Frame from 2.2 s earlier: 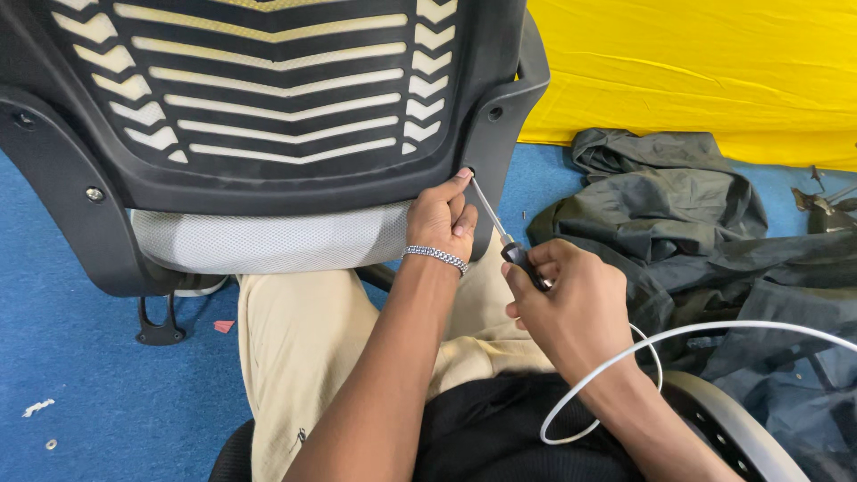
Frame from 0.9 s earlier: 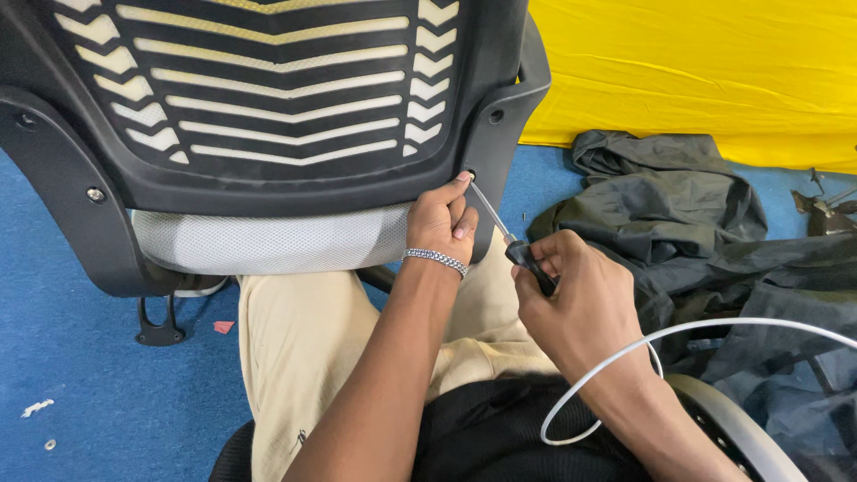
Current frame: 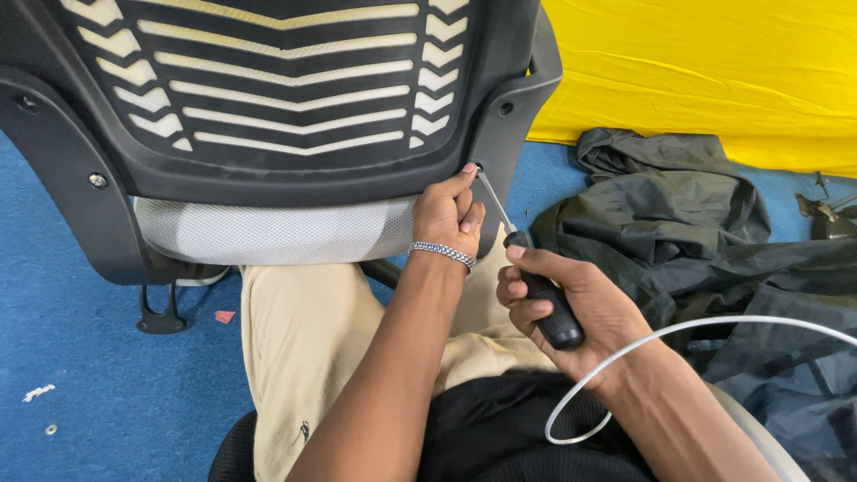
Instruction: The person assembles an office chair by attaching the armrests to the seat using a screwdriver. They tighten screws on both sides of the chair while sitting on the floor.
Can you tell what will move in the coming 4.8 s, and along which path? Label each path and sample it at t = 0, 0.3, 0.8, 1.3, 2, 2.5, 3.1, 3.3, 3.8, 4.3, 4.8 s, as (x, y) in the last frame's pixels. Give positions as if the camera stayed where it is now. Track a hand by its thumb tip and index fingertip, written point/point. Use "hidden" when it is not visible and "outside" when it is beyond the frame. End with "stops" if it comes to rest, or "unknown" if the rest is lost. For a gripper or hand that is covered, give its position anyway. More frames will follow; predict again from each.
black-handled screwdriver: (524, 253) (525, 246) (519, 255) (514, 255) (519, 242) (521, 250) (520, 247) (524, 248) (517, 255) (531, 237) (520, 235)
right hand: (520, 246)/(514, 257) (520, 254)/(530, 264) (529, 248)/(502, 271) (525, 243)/(497, 267) (523, 254)/(536, 279) (515, 245)/(505, 260) (515, 251)/(519, 287) (522, 244)/(513, 283) (537, 226)/(495, 253) (536, 254)/(548, 243) (536, 235)/(499, 230)

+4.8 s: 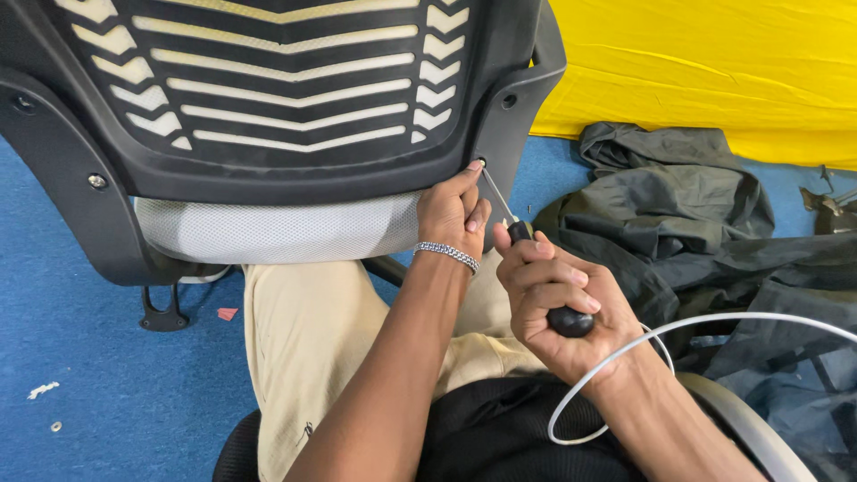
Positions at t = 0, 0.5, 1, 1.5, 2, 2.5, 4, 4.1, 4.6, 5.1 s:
right hand: (538, 236)/(501, 232) (518, 268)/(531, 273) (514, 249)/(513, 277) (505, 288)/(544, 228) (538, 250)/(539, 230) (543, 259)/(525, 262) (523, 273)/(536, 229) (524, 273)/(540, 230) (519, 279)/(539, 235) (524, 265)/(535, 254)

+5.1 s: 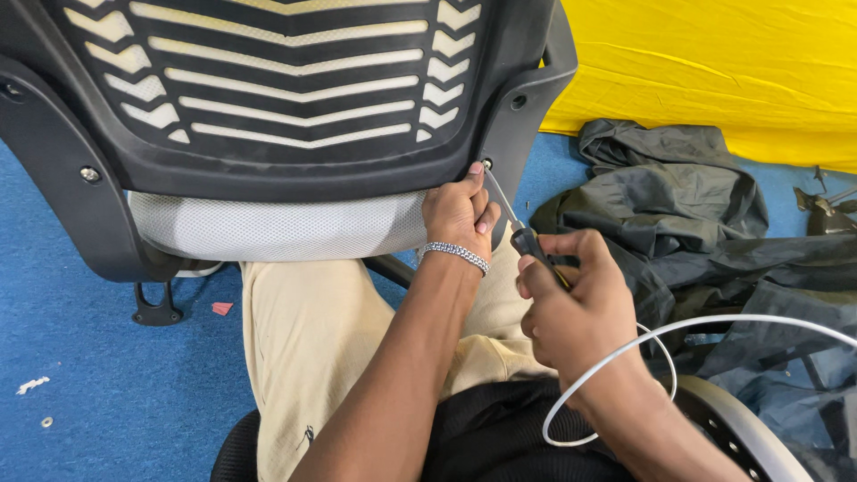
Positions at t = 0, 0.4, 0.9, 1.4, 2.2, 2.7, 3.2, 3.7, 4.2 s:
black-handled screwdriver: (526, 242) (533, 239) (537, 241) (533, 240) (527, 243) (528, 246) (520, 252) (542, 219) (547, 171)
small brass-tinted screw: hidden hidden hidden hidden hidden hidden hidden (442, 242) (495, 187)
left hand: (479, 162)/(474, 176) (482, 163)/(474, 175) (482, 164)/(471, 166) (483, 163)/(473, 168) (482, 165)/(471, 172) (476, 167)/(471, 178) (467, 170)/(461, 188) (401, 203)/(434, 204) (431, 105)/(493, 124)
right hand: (531, 264)/(542, 253) (560, 242)/(552, 250) (538, 262)/(548, 249) (534, 256)/(544, 259) (519, 256)/(532, 270) (523, 262)/(532, 272) (537, 245)/(503, 252) (506, 251)/(523, 255) (501, 198)/(499, 194)

